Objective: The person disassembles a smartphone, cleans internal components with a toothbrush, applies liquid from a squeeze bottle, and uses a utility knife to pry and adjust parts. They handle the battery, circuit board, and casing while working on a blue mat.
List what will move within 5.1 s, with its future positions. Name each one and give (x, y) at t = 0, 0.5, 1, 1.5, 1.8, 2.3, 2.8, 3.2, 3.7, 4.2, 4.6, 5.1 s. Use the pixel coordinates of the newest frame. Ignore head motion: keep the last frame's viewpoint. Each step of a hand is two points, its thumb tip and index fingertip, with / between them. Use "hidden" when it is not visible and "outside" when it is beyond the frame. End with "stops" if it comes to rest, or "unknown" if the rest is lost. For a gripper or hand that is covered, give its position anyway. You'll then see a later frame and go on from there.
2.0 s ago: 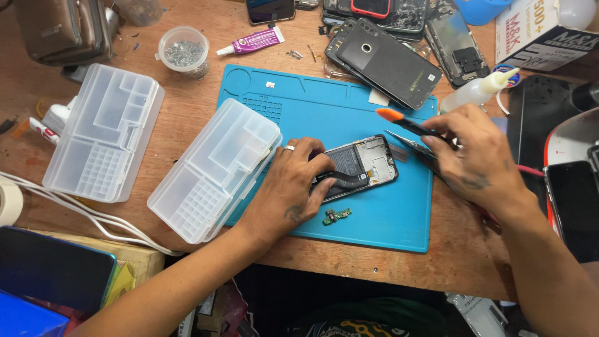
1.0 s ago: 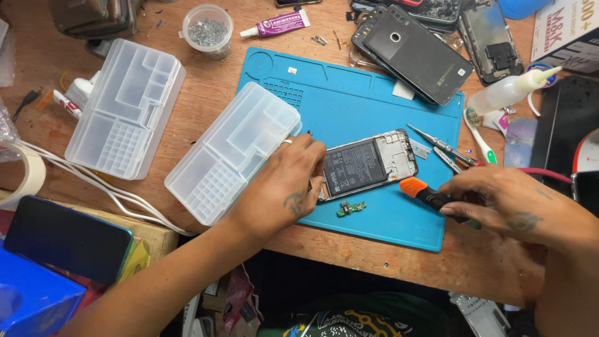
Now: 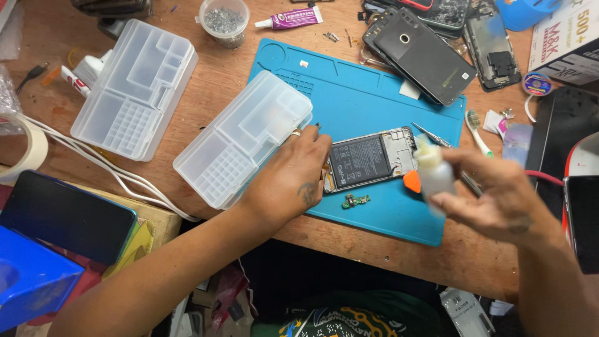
translucent squeeze bottle: (435, 176) (384, 217) (379, 216) (373, 211) (375, 214) (382, 229) (387, 237) (398, 230) (398, 228) (388, 222) (387, 222) (392, 228)
right hand: (436, 200)/(431, 168) (377, 231)/(370, 195) (370, 223)/(365, 194) (361, 215)/(361, 190) (361, 219)/(362, 195) (374, 232)/(368, 205) (383, 242)/(372, 218) (389, 234)/(384, 213) (387, 237)/(388, 210) (381, 230)/(381, 202) (382, 233)/(383, 206) (385, 238)/(384, 211)

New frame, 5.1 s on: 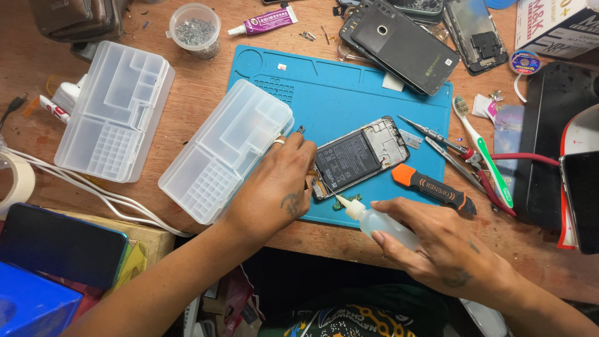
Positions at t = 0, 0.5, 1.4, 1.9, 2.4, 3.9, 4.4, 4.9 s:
orange and black pry knife: (433, 189) (433, 189) (433, 189) (433, 189) (432, 181) (391, 155) (401, 182) (400, 190)
translucent squeeze bottle: (383, 227) (464, 161) (496, 76) (487, 72) stops
left hand: (303, 184)/(305, 169) (313, 181)/(306, 167) (315, 180)/(318, 168) (313, 177)/(312, 173) (305, 184)/(308, 176) (322, 199)/(311, 174) stops
right hand: (376, 238)/(373, 209) (468, 185)/(467, 141) (477, 88)/(506, 65) (482, 123)/(519, 99) (426, 200)/(433, 174) (389, 172)/(389, 152) (401, 194)/(392, 176) (399, 199)/(391, 182)

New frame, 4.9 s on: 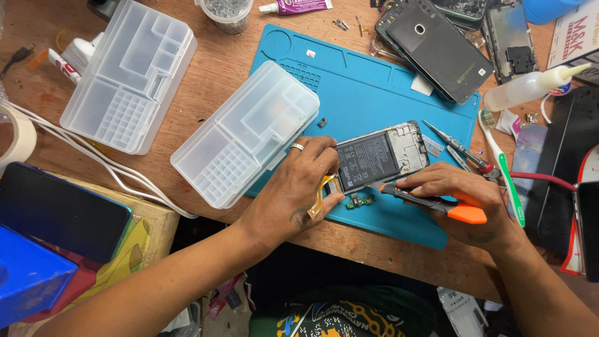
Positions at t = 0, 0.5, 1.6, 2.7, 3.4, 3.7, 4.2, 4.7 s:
orange and black pry knife: (431, 202) (422, 167) (419, 203) (429, 130) (402, 126) (390, 116) (382, 96) (386, 103)
opened smartphone with exposed battery: (376, 157) (375, 159) (376, 162) (376, 170) stops
right hand: (418, 209)/(415, 190) (406, 181)/(410, 163) (403, 212)/(402, 193) (409, 147)/(417, 129) (390, 145)/(387, 133) (384, 135)/(392, 119) (376, 115)/(375, 89) (377, 126)/(376, 107)

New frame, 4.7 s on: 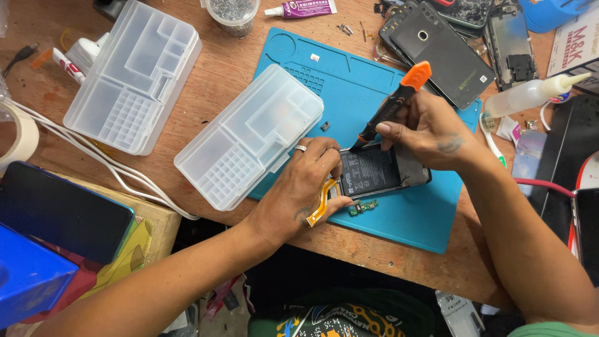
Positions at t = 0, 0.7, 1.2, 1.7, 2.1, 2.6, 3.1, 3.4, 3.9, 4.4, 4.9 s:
orange and black pry knife: (390, 107) (408, 112) (406, 114) (391, 102) (392, 117) (378, 104) (400, 111) (394, 102) (391, 100) (402, 110) (418, 114)
right hand: (380, 129)/(380, 110) (396, 132)/(399, 118) (396, 130)/(396, 114) (380, 124)/(380, 102) (378, 138)/(384, 123) (364, 127)/(361, 116) (387, 135)/(390, 121) (379, 123)/(405, 118) (376, 119)/(382, 108) (391, 130)/(394, 122) (404, 132)/(409, 121)

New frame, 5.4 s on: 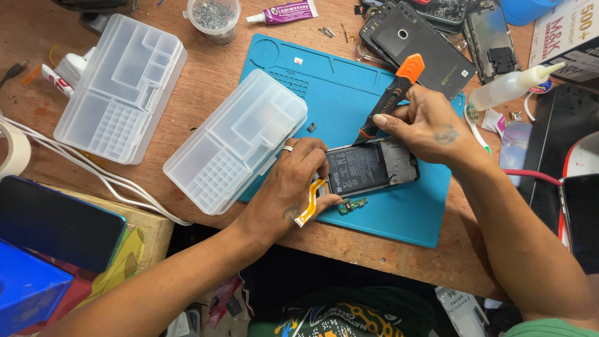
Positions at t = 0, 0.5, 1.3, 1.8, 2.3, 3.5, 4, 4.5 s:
orange and black pry knife: (388, 99) (401, 109) (390, 99) (396, 107) (383, 114) (460, 217) (452, 194) (452, 194)
translucent squeeze bottle: (507, 87) (507, 87) (507, 87) (507, 87) (507, 87) (507, 87) (507, 87) (506, 107)
left hand: (340, 205)/(322, 178) (339, 203)/(319, 177) (340, 202)/(324, 173) (340, 203)/(323, 174) (340, 201)/(324, 172) (325, 179)/(321, 168) (323, 183)/(318, 178) (318, 180)/(314, 172)
right hand: (378, 120)/(391, 115) (391, 130)/(393, 118) (380, 118)/(394, 115) (384, 126)/(385, 118) (372, 134)/(377, 120) (458, 239)/(462, 199) (503, 139)/(529, 137) (480, 125)/(502, 98)

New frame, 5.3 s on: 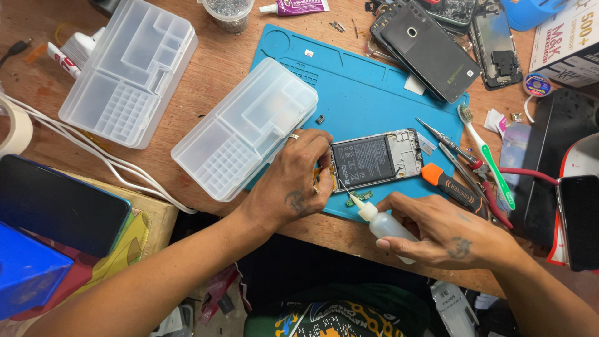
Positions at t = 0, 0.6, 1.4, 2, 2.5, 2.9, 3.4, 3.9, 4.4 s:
translucent squeeze bottle: (389, 230) (390, 234) (392, 198) (389, 196) (406, 190) (426, 188) (433, 215) (414, 226) (421, 224)
right hand: (375, 247)/(381, 219) (377, 238)/(379, 218) (379, 203)/(382, 183) (373, 196)/(378, 181) (392, 185)/(394, 178) (413, 178)/(413, 176) (425, 221)/(413, 199) (404, 237)/(392, 214) (410, 229)/(401, 213)

